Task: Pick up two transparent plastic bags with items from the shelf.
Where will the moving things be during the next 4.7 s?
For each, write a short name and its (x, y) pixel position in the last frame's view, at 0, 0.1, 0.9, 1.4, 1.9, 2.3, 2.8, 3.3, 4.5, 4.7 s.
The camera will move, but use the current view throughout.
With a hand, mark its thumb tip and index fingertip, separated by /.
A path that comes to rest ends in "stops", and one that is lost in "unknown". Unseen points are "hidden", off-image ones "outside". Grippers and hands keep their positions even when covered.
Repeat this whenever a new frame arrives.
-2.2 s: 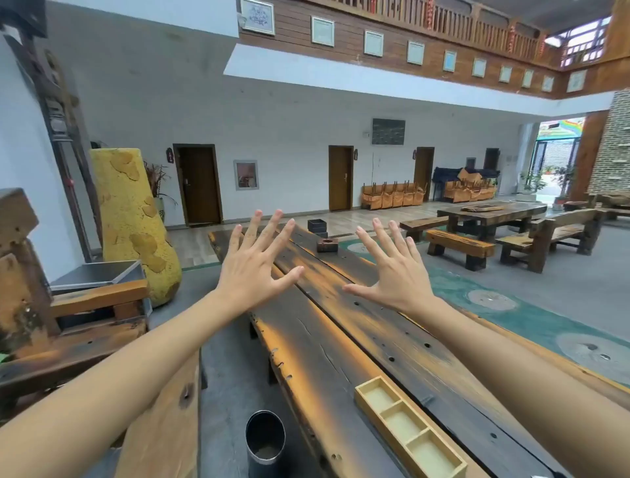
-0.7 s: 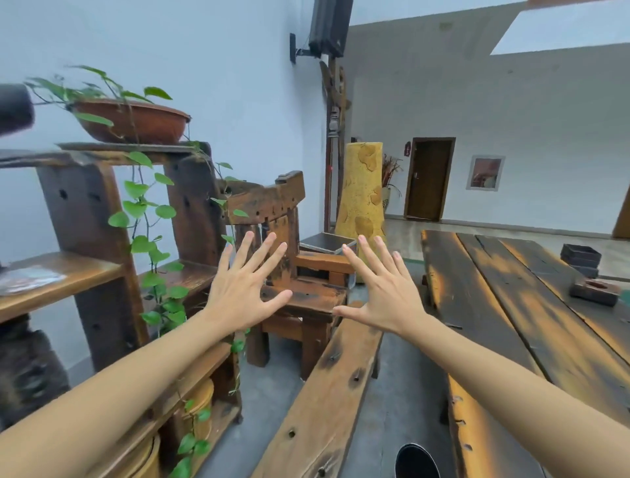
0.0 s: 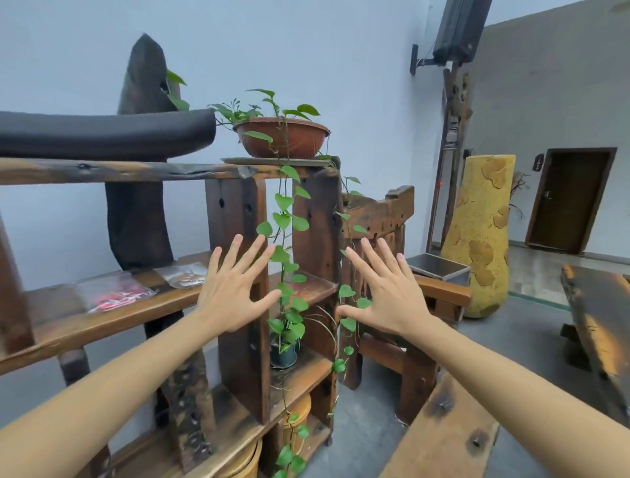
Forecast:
clear zip plastic bag: (113, 292) (113, 292) (113, 292) (113, 292) (113, 292) (111, 295) (112, 296) (113, 293) (164, 252) (182, 266)
clear zip plastic bag: (183, 275) (183, 275) (183, 275) (183, 275) (183, 275) (190, 277) (190, 277) (189, 277) (222, 248) (237, 260)
bunch of red packets: (120, 299) (120, 299) (120, 299) (120, 299) (120, 299) (115, 302) (115, 303) (115, 299) (171, 272) (190, 285)
bunch of brown and white packets: (187, 280) (187, 280) (187, 280) (187, 280) (187, 280) (190, 282) (190, 283) (190, 283) (225, 263) (240, 274)
left hand: (279, 288)/(271, 245) (257, 288)/(250, 246) (153, 273)/(139, 241) (131, 265)/(116, 238) (107, 267)/(104, 251) (108, 281)/(109, 274) (105, 281)/(108, 278) (101, 272)/(107, 274) (144, 226)/(144, 228) (165, 242)/(164, 244)
right hand: (335, 305)/(349, 246) (315, 304)/(327, 245) (219, 277)/(221, 237) (188, 260)/(183, 233) (174, 261)/(164, 256) (170, 272)/(165, 265) (171, 272)/(169, 270) (179, 262)/(174, 263) (215, 222)/(213, 222) (233, 235)/(232, 236)

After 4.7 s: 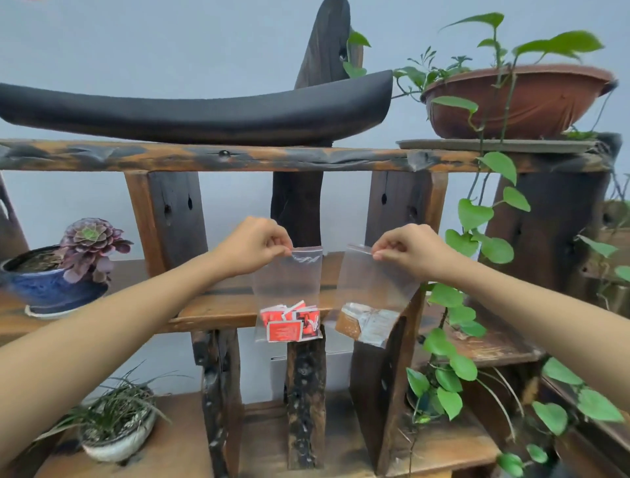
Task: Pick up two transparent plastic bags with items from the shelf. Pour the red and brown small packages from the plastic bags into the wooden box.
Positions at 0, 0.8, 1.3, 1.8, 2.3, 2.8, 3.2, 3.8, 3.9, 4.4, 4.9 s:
clear zip plastic bag: (287, 294) outside outside outside hidden hidden hidden hidden hidden hidden hidden
clear zip plastic bag: (370, 298) outside outside hidden hidden hidden hidden hidden hidden hidden hidden
bunch of red packets: (290, 322) outside outside outside hidden hidden hidden hidden hidden hidden hidden
bunch of brown and white packets: (365, 324) outside outside hidden hidden hidden hidden hidden hidden hidden hidden
left hand: (290, 250)/(290, 251) (370, 417)/(373, 419) outside outside unknown
right hand: (375, 257)/(376, 256) outside outside unknown

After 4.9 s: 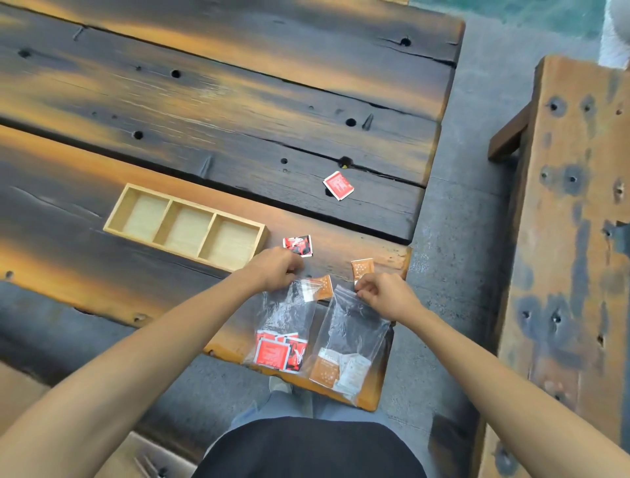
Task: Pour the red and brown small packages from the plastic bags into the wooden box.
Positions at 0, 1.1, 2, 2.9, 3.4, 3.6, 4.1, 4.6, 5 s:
clear zip plastic bag: (283, 328) (274, 333) (203, 319) (194, 328) (196, 328) (202, 326) (208, 319) (105, 343) (125, 288)
clear zip plastic bag: (346, 345) (326, 352) stops
bunch of red packets: (280, 351) (273, 354) hidden hidden (191, 332) (194, 328) (191, 321) (99, 326) (122, 301)
bunch of brown and white packets: (340, 372) (309, 383) stops
left hand: (288, 275)/(297, 273) (276, 290)/(278, 293) (206, 318)/(210, 316) (197, 319)/(197, 323) (180, 311)/(176, 314) (174, 307)/(173, 307) (179, 306)/(179, 304) (99, 302)/(95, 299) (68, 250)/(62, 246)
right hand: (361, 293)/(357, 292) (293, 293)/(292, 290) (219, 308)/(238, 294) (198, 319)/(198, 326) (238, 326)/(237, 331) (251, 326)/(252, 331) (256, 320)/(257, 327) (196, 321)/(189, 266) (148, 301)/(164, 288)

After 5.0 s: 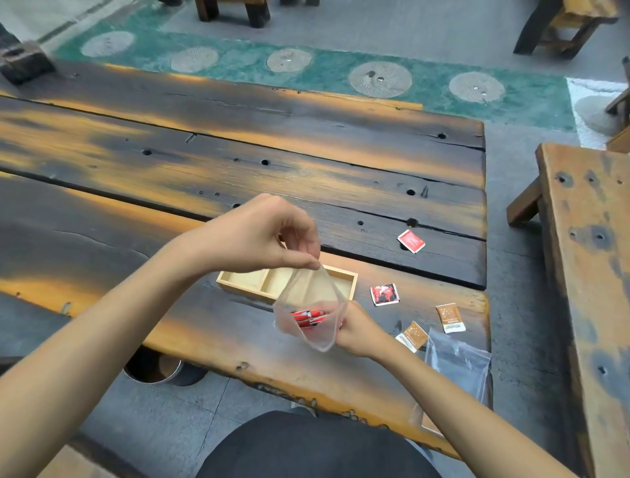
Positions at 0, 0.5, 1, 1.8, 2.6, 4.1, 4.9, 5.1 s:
clear zip plastic bag: (312, 307) (348, 279) (324, 285) (329, 306) (326, 294) (333, 273) (318, 262) (292, 264)
bunch of red packets: (309, 318) (336, 316) (325, 322) (327, 328) (326, 289) stops
left hand: (319, 263)/(315, 261) (300, 309)/(318, 303) (305, 323)/(308, 314) (315, 329)/(313, 334) (301, 315)/(298, 287) (305, 250)/(307, 247) (273, 250)/(278, 239) (242, 252)/(247, 241)
right hand: (305, 328)/(306, 321) (326, 329)/(325, 319) (338, 325)/(330, 311) (339, 329)/(331, 333) (361, 316)/(350, 296) (367, 251)/(365, 252) (343, 252)/(340, 249) (312, 247)/(309, 246)

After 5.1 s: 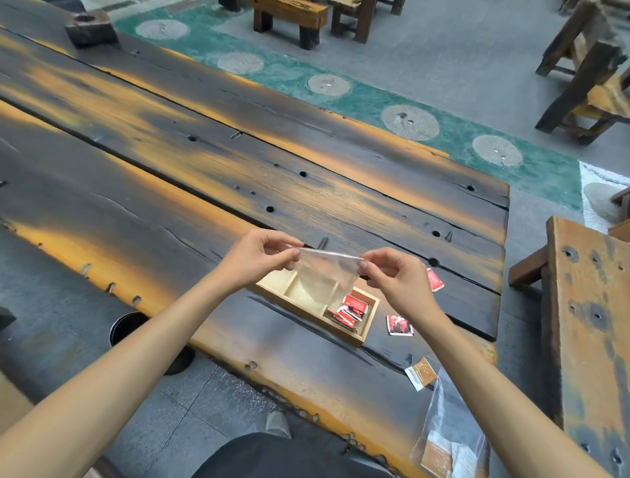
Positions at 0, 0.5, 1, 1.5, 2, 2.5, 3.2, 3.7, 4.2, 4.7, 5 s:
clear zip plastic bag: (325, 276) (250, 237) (202, 222) (211, 262) stops
clear zip plastic bag: (453, 431) (453, 431) (453, 431) (453, 431) (453, 431) (453, 431) (453, 431) (447, 440) (463, 439) (462, 402) (446, 388)
bunch of brown and white packets: (448, 458) (448, 458) (448, 458) (448, 458) (448, 458) (448, 458) (448, 458) (448, 458) (460, 457) (458, 412) hidden
left hand: (296, 254)/(301, 245) (209, 220)/(213, 212) (161, 228)/(165, 219) (194, 314)/(190, 289) (218, 311)/(212, 282) (297, 324)/(298, 289) (453, 392)/(459, 357) (472, 401)/(481, 385) (480, 399)/(473, 405) (476, 391)/(477, 392) (463, 383)/(459, 380)
right hand: (363, 264)/(360, 262) (277, 221)/(274, 223) (228, 233)/(220, 225) (214, 307)/(218, 286) (229, 307)/(230, 286) (334, 336)/(332, 307) (484, 409)/(485, 378) (496, 414)/(486, 401) (507, 412)/(499, 404) (501, 403)/(502, 391) (464, 398)/(459, 385)

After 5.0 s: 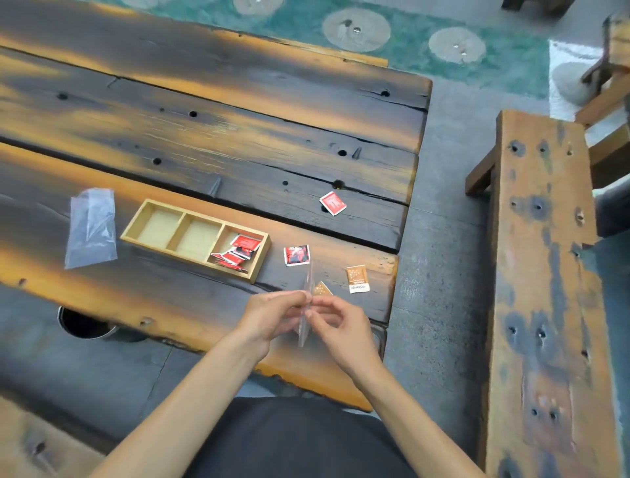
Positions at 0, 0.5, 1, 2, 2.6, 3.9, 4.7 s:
clear zip plastic bag: (306, 307) (263, 322) (202, 301) (146, 275) (81, 242) (169, 254) (168, 237)
bunch of brown and white packets: hidden hidden hidden hidden (80, 245) (154, 277) (158, 225)
left hand: (308, 300)/(309, 298) (260, 313)/(266, 314) (194, 295)/(196, 298) (123, 260)/(117, 262) (39, 194)/(35, 194) (138, 272)/(148, 275) (130, 234)/(145, 237)
right hand: (307, 314)/(307, 302) (257, 322)/(257, 320) (190, 294)/(189, 306) (197, 271)/(193, 264) (108, 266)/(112, 244) (162, 269)/(159, 276) (179, 250)/(180, 246)

